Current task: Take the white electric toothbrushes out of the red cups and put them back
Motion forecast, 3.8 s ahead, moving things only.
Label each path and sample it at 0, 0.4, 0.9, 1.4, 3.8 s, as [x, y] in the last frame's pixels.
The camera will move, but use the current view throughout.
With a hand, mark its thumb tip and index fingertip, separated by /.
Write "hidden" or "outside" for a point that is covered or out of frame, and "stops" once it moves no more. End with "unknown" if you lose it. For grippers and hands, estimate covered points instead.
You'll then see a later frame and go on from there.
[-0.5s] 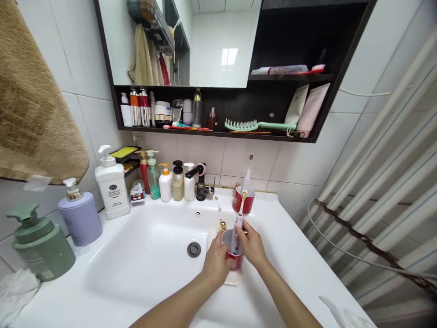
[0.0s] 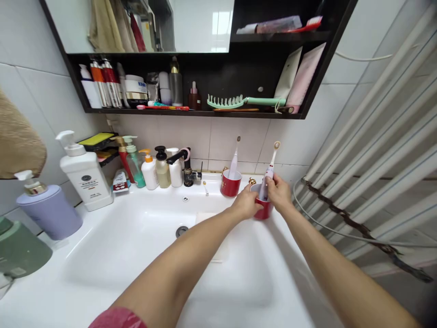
red cup with gold ornament: [261, 204] [262, 190] [255, 188] stops
Hello Kitty electric toothbrush: [266, 183] [265, 172] [257, 169] stops
white toothbrush head: [274, 153] [272, 149] [262, 147] stops
crumpled white wipe: hidden hidden hidden [339, 316] outside
left hand: [263, 208]/[261, 203] [261, 192]/[262, 189] [243, 214]/[245, 199] [170, 301]/[178, 277] [166, 280]/[166, 284]
right hand: [267, 178]/[263, 177] [266, 168]/[262, 169] [276, 173]/[275, 170] [340, 322]/[333, 312] [260, 314]/[238, 283]

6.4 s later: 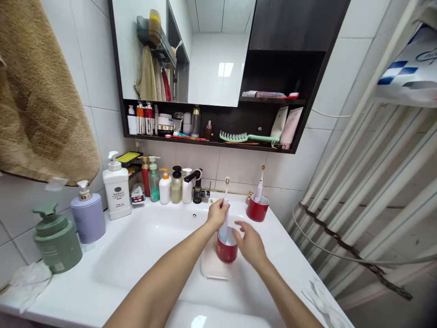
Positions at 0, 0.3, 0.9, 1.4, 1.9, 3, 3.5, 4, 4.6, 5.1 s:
white-and-blue electric toothbrush: [224, 221] [224, 232] [231, 239] [230, 247] [225, 247] [216, 234] [226, 243] [226, 244] [232, 242] [232, 236]
white toothbrush head: [227, 187] [240, 185] [244, 207] [248, 209] [237, 202] [216, 205] stops
white toothbrush head: [212, 206] [212, 206] [212, 206] [212, 206] [212, 206] [220, 201] [242, 209] [238, 208] [247, 204] [243, 200]
left hand: [229, 204]/[230, 204] [239, 211]/[239, 209] [236, 233]/[235, 243] [234, 232]/[236, 247] [223, 227]/[231, 243] [216, 220]/[226, 233] [231, 231]/[236, 246] [227, 230]/[235, 246] [241, 246]/[240, 251] [238, 251]/[237, 250]
right hand: [235, 229]/[234, 223] [237, 196]/[232, 196] [241, 210]/[238, 213] [245, 212]/[242, 215] [237, 207]/[234, 210] [218, 202]/[217, 205] [240, 210]/[240, 214] [237, 211]/[237, 219] [244, 208]/[244, 214] [240, 209]/[239, 214]

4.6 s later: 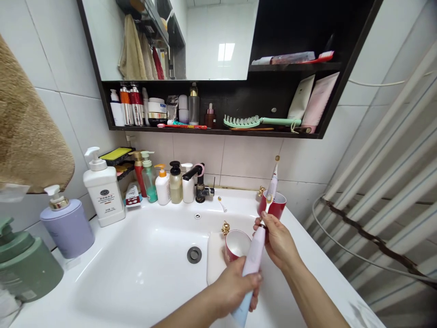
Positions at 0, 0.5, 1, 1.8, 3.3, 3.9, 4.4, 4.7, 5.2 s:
red cup with gold ornament: [273, 205] [273, 205] [273, 205] [273, 205] [273, 205] [273, 205] [273, 205] [271, 208] [259, 245]
red cup with gold ornament: [237, 247] [237, 247] [237, 247] [240, 253] [244, 199] stops
Hello Kitty electric toothbrush: [272, 186] [272, 186] [272, 186] [272, 186] [272, 186] [272, 186] [272, 186] [272, 186] [265, 216]
white-and-blue electric toothbrush: [250, 273] [247, 260] [245, 255] [241, 225] [243, 180] stops
white toothbrush head: [276, 165] [276, 165] [276, 165] [276, 165] [276, 165] [276, 165] [276, 165] [276, 165] [273, 184]
white toothbrush head: [266, 210] [261, 206] [260, 206] [243, 194] [244, 160] stops
left hand: [259, 268]/[257, 271] [254, 271]/[252, 269] [254, 267]/[250, 264] [241, 254]/[246, 249] [236, 270]/[241, 256] [291, 215]/[267, 184] [253, 185]/[268, 216] [241, 244]/[236, 252] [246, 228]/[242, 219]
right hand: [260, 213]/[260, 220] [255, 214]/[253, 221] [254, 216]/[250, 222] [239, 225]/[238, 221] [241, 264]/[231, 253] [294, 212]/[288, 191] [283, 188]/[272, 205] [272, 207]/[274, 203] [268, 248]/[265, 244]

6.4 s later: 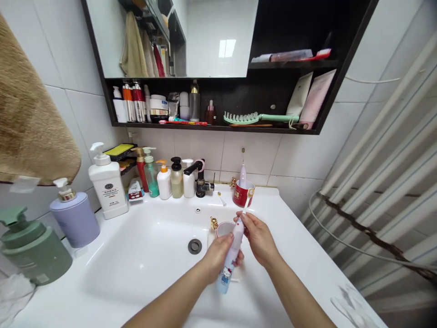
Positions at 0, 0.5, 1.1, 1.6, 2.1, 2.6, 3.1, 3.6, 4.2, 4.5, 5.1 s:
Hello Kitty electric toothbrush: [231, 254] [235, 256] [233, 262] [221, 247] [215, 241] [222, 249] [234, 264] [234, 265] [231, 259] [231, 257] [230, 253]
white toothbrush head: [247, 202] [251, 206] [261, 202] [235, 201] [217, 197] [215, 200] stops
white toothbrush head: [222, 200] [222, 200] [222, 200] [222, 200] [225, 199] [229, 198] [256, 210] [252, 208] [249, 203] stops
left hand: [234, 232]/[243, 245] [239, 239]/[243, 254] [235, 235]/[241, 251] [219, 221]/[227, 234] [211, 217]/[222, 228] [224, 225]/[234, 240] [238, 239]/[243, 257] [234, 234]/[245, 256] [233, 231]/[242, 250] stops
right hand: [242, 216]/[236, 216] [246, 216]/[242, 219] [260, 208]/[261, 209] [236, 207]/[236, 210] [215, 200]/[217, 202] [228, 206]/[228, 207] [250, 212]/[252, 219] [247, 213]/[247, 221] [245, 212]/[241, 220] stops

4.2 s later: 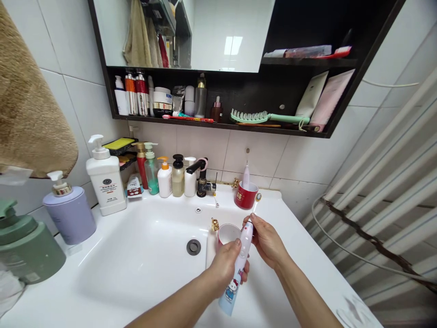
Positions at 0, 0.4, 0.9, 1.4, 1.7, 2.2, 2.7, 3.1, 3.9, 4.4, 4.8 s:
red cup with gold ornament: [227, 237] [227, 237] [227, 237] [227, 237] [231, 242] [234, 249] [235, 251] [283, 222] [275, 206] stops
red cup with gold ornament: [246, 196] [246, 196] [246, 196] [246, 196] [246, 196] [246, 196] [246, 196] [246, 196] [252, 195] [247, 231] [241, 257]
Hello Kitty electric toothbrush: [237, 266] [236, 264] [235, 259] [234, 247] [243, 228] [248, 228] [239, 231] [294, 202] [279, 187] [276, 186] [276, 186]
white-and-blue electric toothbrush: [246, 177] [246, 177] [246, 177] [246, 177] [246, 177] [246, 177] [246, 177] [246, 177] [248, 178] [246, 210] [237, 229]
white toothbrush head: [255, 205] [255, 204] [255, 204] [246, 196] [275, 192] [275, 190] [246, 196] [313, 175] [284, 164] stops
white toothbrush head: [247, 156] [247, 156] [247, 156] [247, 156] [247, 156] [247, 156] [247, 156] [247, 156] [249, 156] [248, 179] [242, 192]
left hand: [238, 235]/[246, 255] [238, 235]/[244, 253] [239, 236]/[244, 253] [231, 227]/[239, 237] [231, 249]/[230, 239] [230, 254]/[237, 254] [231, 257]/[241, 258] [279, 222]/[286, 224] [251, 198]/[253, 190] [239, 237]/[246, 235] [231, 264]/[240, 259]
right hand: [251, 215]/[246, 223] [250, 214]/[243, 221] [250, 214]/[243, 221] [237, 223]/[234, 221] [252, 214]/[250, 209] [252, 216]/[250, 213] [239, 223]/[236, 221] [294, 198]/[289, 199] [278, 184]/[274, 191] [256, 208]/[254, 202] [238, 217]/[236, 214]

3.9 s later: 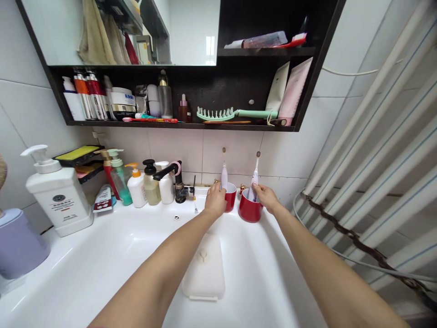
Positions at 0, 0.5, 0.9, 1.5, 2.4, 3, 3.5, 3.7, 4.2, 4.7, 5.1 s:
red cup with gold ornament: [228, 197] [218, 239] [209, 270] [196, 257] stops
white-and-blue electric toothbrush: [224, 179] [218, 215] [206, 240] [207, 270] [211, 280] [209, 272] [206, 277] [204, 272] [201, 274] [191, 267] [187, 258]
white toothbrush head: [224, 156] [221, 181] [212, 197] [229, 202] [231, 208] [235, 209] [232, 209] [229, 207] [232, 210] [201, 203] [196, 202]
left hand: [226, 201]/[229, 192] [210, 246]/[218, 244] [199, 279]/[209, 272] [202, 257]/[214, 274] [205, 256]/[219, 287] [208, 259]/[215, 280] [206, 259]/[214, 278] [209, 261]/[210, 271] [208, 259]/[211, 275] [189, 240]/[198, 252] [186, 236]/[195, 243]
right hand: [252, 184]/[250, 190] [226, 212]/[227, 205] [205, 225]/[205, 221] [220, 218]/[214, 217] [226, 217]/[224, 224] [228, 218]/[226, 222] [225, 217]/[222, 222] [222, 218]/[219, 220] [228, 213]/[225, 214] [202, 207]/[202, 210] [194, 202]/[196, 204]

